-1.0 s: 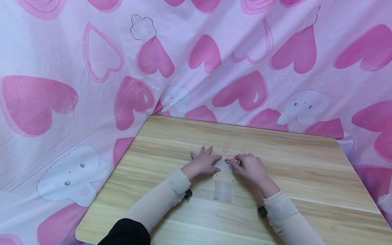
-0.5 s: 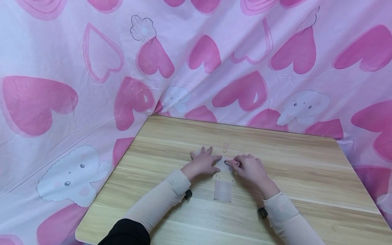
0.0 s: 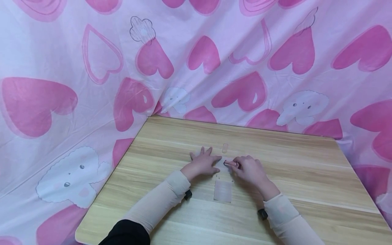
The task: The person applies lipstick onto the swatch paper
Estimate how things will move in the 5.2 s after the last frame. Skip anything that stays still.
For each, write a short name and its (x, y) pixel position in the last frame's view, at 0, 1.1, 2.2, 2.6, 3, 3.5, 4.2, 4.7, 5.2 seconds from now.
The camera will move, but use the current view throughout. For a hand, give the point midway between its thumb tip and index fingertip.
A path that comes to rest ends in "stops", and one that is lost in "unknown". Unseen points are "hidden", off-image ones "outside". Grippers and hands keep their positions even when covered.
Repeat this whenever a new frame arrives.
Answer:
pink lipstick tube: (232, 164) (231, 166) (231, 166) (232, 165) (235, 169) (235, 179) (235, 183) stops
right hand: (233, 168) (231, 169) (231, 169) (233, 168) (237, 173) (237, 182) (237, 186) stops

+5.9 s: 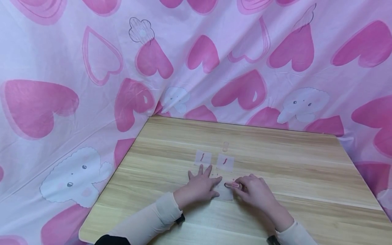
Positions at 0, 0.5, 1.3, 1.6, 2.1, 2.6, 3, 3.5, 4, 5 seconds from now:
right hand: (235, 189) (234, 192) (233, 194) (233, 195) (232, 195) (233, 197) (234, 196) (237, 191) (236, 187) (237, 182)

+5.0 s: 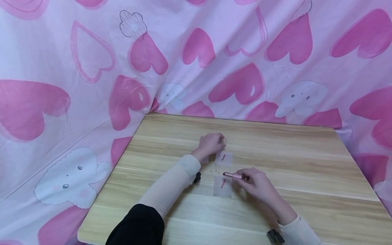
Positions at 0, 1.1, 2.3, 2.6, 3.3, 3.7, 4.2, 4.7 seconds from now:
pink lipstick tube: (235, 176) (236, 172) (238, 163) (239, 160) (240, 160) (241, 159) (240, 158) (238, 161)
clear lipstick cap: hidden (221, 145) (225, 141) (230, 144) (235, 151) stops
left hand: (226, 142) (224, 141) (229, 140) (232, 142) (239, 153) (241, 155) (240, 157) (239, 158)
right hand: (235, 179) (236, 175) (241, 169) (241, 167) (241, 164) (241, 163) (241, 165) (238, 167)

